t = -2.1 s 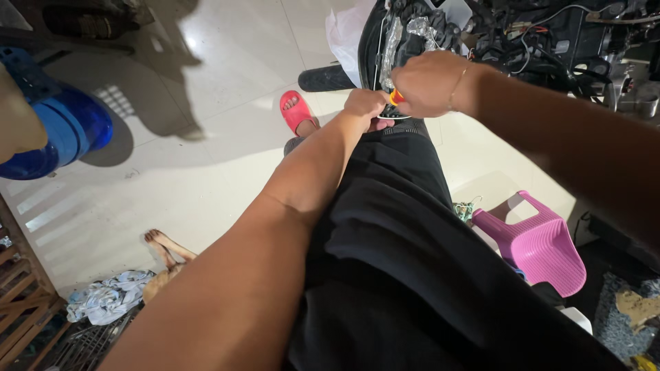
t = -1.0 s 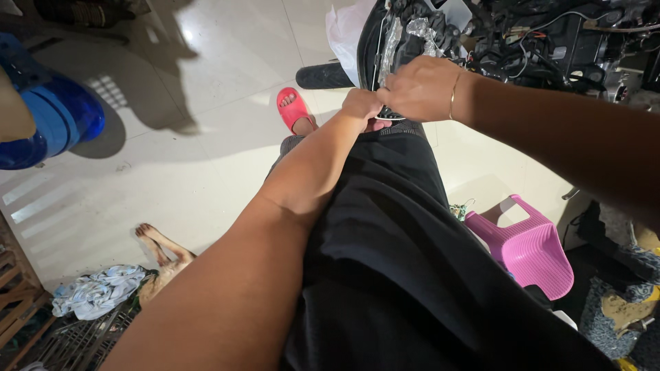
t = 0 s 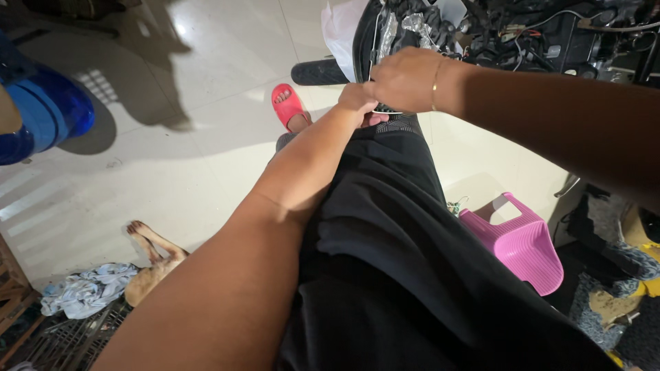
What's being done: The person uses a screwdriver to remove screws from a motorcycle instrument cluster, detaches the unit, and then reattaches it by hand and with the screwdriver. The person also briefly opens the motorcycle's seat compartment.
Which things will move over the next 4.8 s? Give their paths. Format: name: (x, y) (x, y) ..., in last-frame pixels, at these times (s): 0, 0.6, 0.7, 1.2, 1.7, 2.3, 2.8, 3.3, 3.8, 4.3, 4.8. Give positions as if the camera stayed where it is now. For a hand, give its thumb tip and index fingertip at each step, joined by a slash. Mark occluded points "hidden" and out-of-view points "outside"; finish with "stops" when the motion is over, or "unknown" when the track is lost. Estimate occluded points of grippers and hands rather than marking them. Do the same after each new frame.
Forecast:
left hand: (382, 92)/(385, 97) (383, 91)/(385, 102) (385, 91)/(384, 102) (388, 91)/(384, 99) (395, 95)/(388, 103) (392, 98)/(390, 104) (388, 90)/(388, 106) (395, 95)/(390, 104) (391, 96)/(393, 104) (395, 91)/(397, 102) (393, 85)/(393, 96)
right hand: (397, 103)/(384, 92) (398, 99)/(394, 88) (400, 101)/(400, 90) (400, 103)/(401, 91) (397, 102)/(408, 76) (410, 98)/(397, 89) (398, 107)/(397, 97) (381, 109)/(403, 100) (391, 100)/(401, 95) (399, 106)/(402, 91) (405, 95)/(399, 87)

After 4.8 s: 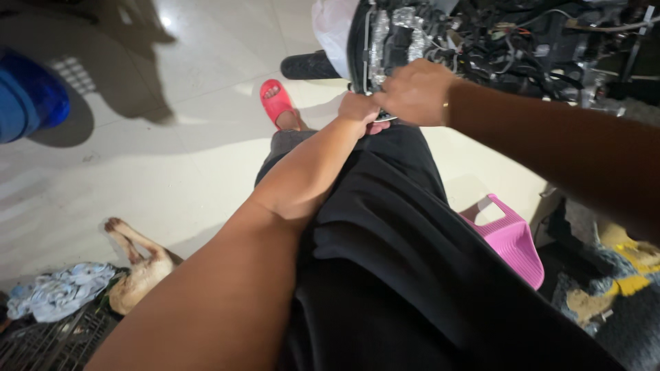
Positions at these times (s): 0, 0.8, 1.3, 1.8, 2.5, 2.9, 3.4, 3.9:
motorcycle headlight assembly: (392, 46) (394, 42) (391, 40) (392, 34) (390, 31) (392, 30) (389, 29) (385, 30)
right hand: (394, 107)/(389, 98) (401, 107)/(400, 96) (402, 108)/(395, 91) (378, 93)/(399, 83) (387, 94)/(404, 85) (384, 97)/(396, 84) (388, 99)/(390, 88) (398, 93)/(388, 74)

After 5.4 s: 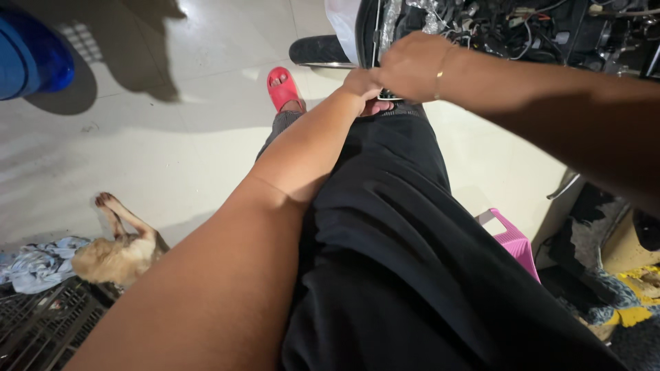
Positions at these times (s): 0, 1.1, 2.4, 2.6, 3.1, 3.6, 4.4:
orange-handled screwdriver: hidden (416, 97) (439, 79) (445, 71) (433, 87) (438, 96) hidden
motorcycle headlight assembly: (400, 21) (417, 41) (421, 34) (420, 26) (414, 26) (414, 23) (412, 21)
left hand: (390, 69)/(388, 82) (378, 65)/(372, 66) (407, 88)/(410, 86) (404, 92)/(414, 76) (401, 103)/(406, 81) (398, 103)/(403, 82) (400, 107)/(400, 85)
right hand: (403, 87)/(388, 72) (417, 106)/(421, 93) (446, 91)/(441, 77) (450, 82)/(445, 69) (436, 95)/(443, 84) (442, 105)/(454, 91) (442, 103)/(443, 96)

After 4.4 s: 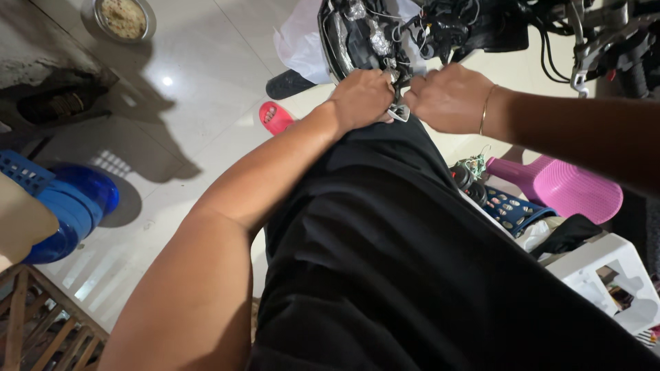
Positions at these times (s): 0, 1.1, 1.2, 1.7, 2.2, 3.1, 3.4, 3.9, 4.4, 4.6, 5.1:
orange-handled screwdriver: hidden hidden hidden (422, 104) (448, 94) (487, 69) (476, 110) (482, 123) (400, 115) (391, 113) (394, 103)
motorcycle headlight assembly: (363, 43) (371, 38) (368, 41) (372, 35) (372, 32) (390, 35) (391, 33) (410, 37) (405, 28) (392, 29) (371, 33)
left hand: (390, 124)/(381, 103) (384, 120)/(377, 101) (382, 121)/(377, 99) (378, 93)/(372, 93) (383, 89)/(375, 89) (381, 97)/(382, 92) (367, 103)/(380, 94) (375, 108)/(397, 86) (367, 89)/(393, 81) (369, 101)/(386, 80) (333, 17)/(318, 8)
right hand: (426, 109)/(425, 99) (407, 106)/(424, 106) (405, 105)/(422, 101) (408, 112)/(419, 104) (426, 96)/(440, 91) (484, 59)/(483, 68) (478, 96)/(476, 98) (473, 99)/(465, 97) (382, 108)/(393, 95) (378, 104)/(385, 102) (379, 94)/(385, 92)

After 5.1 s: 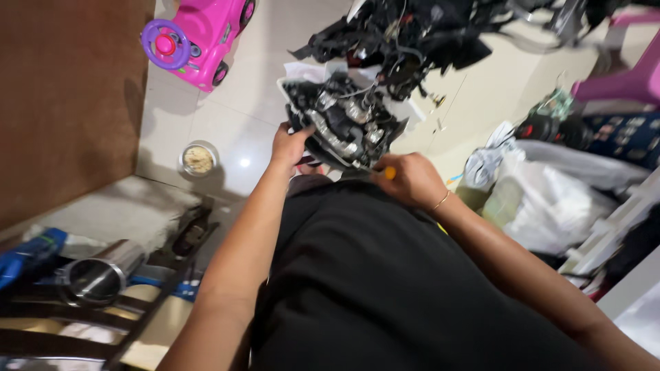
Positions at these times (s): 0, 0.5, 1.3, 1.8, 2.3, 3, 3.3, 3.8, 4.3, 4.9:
orange-handled screwdriver: (389, 173) (352, 103) (307, 17) (344, 37) (407, 73) hidden hidden hidden (449, 155) hidden
motorcycle headlight assembly: (342, 124) (353, 125) (356, 120) (356, 118) (360, 126) (341, 143) (347, 144) (347, 144) (353, 145) (351, 156)
black instrument cluster: (330, 43) (330, 43) (340, 33) (308, 23) (335, 64) (356, 123) (361, 125) (366, 126) (369, 128) (366, 142)
left hand: (310, 125)/(298, 121) (312, 135)/(306, 127) (314, 126)/(309, 120) (319, 127)/(317, 123) (318, 119)/(320, 116) (308, 117)/(317, 124) (310, 120)/(319, 122) (313, 121)/(320, 123) (317, 122)/(321, 131) (335, 109)/(310, 107)
right hand: (372, 175)/(377, 167) (298, 30)/(301, 30) (284, 51)/(282, 52) (301, 13)/outside (381, 83)/(377, 75) (414, 160)/(398, 155) (422, 164)/(405, 160) (418, 171)/(403, 160) (433, 167)/(418, 155) (436, 179)/(422, 161)

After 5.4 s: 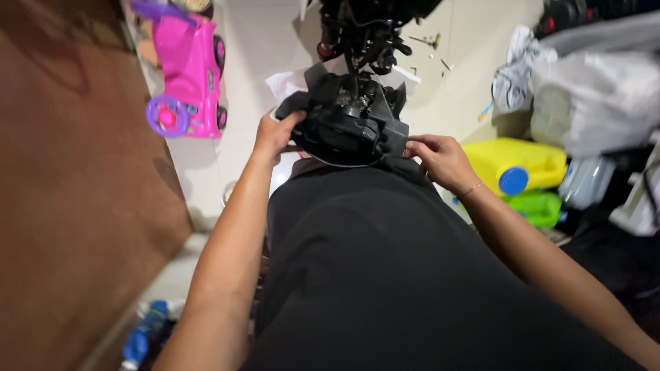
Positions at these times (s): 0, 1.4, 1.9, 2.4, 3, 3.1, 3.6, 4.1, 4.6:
motorcycle headlight assembly: (349, 108) (355, 86) (358, 75) stops
black instrument cluster: (343, 132) (350, 114) stops
left hand: (303, 114)/(299, 111) (290, 109)/(289, 115) (344, 73)/(335, 56) (343, 63)/(337, 65) (348, 52)/(349, 62) stops
right hand: (408, 146)/(406, 141) (404, 136)/(412, 97) (401, 135)/(408, 94) stops

